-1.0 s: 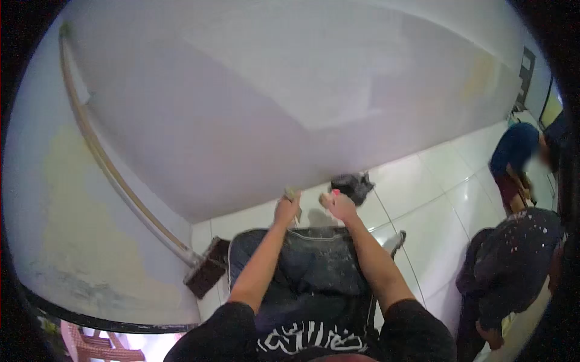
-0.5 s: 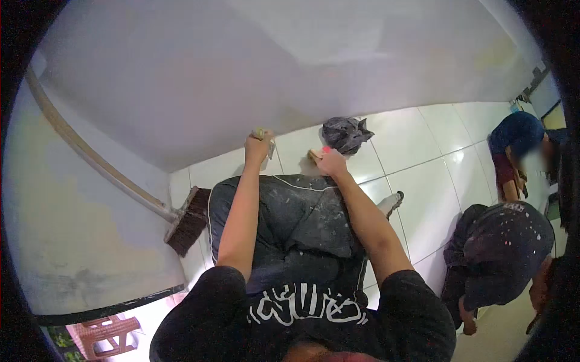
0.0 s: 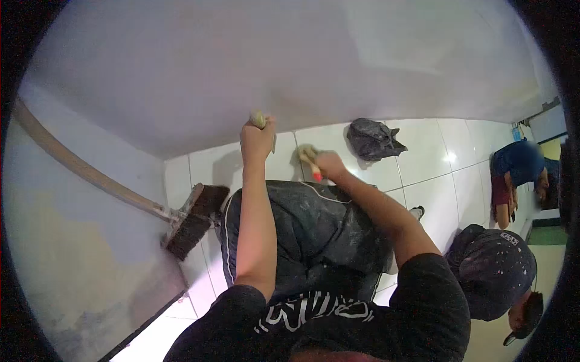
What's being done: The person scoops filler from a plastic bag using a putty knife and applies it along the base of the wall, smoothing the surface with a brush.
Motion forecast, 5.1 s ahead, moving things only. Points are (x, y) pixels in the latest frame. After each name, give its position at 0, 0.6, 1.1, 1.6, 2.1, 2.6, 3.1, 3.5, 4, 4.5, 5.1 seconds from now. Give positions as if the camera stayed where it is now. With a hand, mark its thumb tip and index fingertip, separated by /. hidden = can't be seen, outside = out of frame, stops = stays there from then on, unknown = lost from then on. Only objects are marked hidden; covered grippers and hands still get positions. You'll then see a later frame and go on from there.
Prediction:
putty knife with yellowish handle: (264, 129) (265, 126) (277, 125) (274, 126) (259, 123) (254, 122) (253, 122) (257, 120) (265, 121) (270, 121) (273, 122)
paintbrush with red-tipped wooden handle: (311, 161) (321, 139) (309, 149) (309, 152) (312, 139) (298, 152) (299, 150) (309, 143) (333, 156) (318, 165) (316, 182)
left hand: (272, 118)/(266, 122) (274, 115)/(269, 126) (285, 114)/(279, 125) (283, 113)/(277, 126) (267, 110)/(261, 122) (262, 112)/(257, 125) (261, 110)/(257, 124) (264, 109)/(262, 125) (274, 111)/(270, 127) (278, 110)/(274, 125) (281, 112)/(277, 127)
right hand: (312, 163)/(308, 152) (323, 144)/(324, 133) (312, 143)/(313, 132) (315, 148)/(309, 137) (309, 142)/(311, 131) (298, 151)/(297, 139) (294, 149)/(292, 139) (309, 145)/(302, 138) (329, 157)/(323, 153) (321, 166)/(319, 152) (317, 180)/(309, 167)

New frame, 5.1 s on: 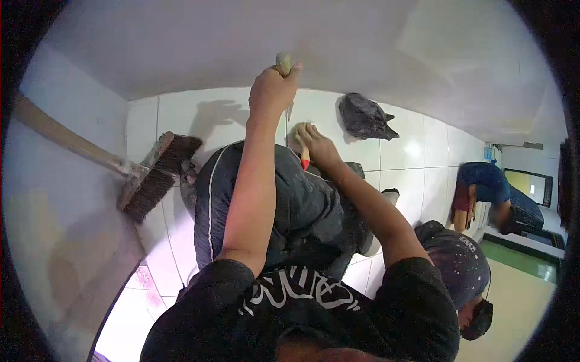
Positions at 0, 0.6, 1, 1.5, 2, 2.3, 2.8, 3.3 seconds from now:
putty knife with yellowish handle: (285, 73) (283, 71) (281, 72) (288, 74) (291, 74) (288, 83) (321, 122) (329, 142)
paintbrush with red-tipped wooden handle: (304, 148) (327, 153) (327, 134) (311, 133) (306, 147) (309, 116) (341, 140) (322, 144)
left hand: (301, 65)/(285, 80) (298, 66)/(283, 77) (297, 66)/(281, 78) (302, 69)/(286, 82) (308, 70)/(291, 83) (300, 85)/(286, 87) (339, 128)/(327, 125) (337, 156)/(344, 148)
right hand: (305, 145)/(298, 131) (326, 156)/(318, 138) (325, 134)/(317, 120) (314, 132)/(306, 114) (309, 148)/(302, 131) (310, 120)/(307, 112) (332, 146)/(339, 144) (326, 160)/(325, 152)

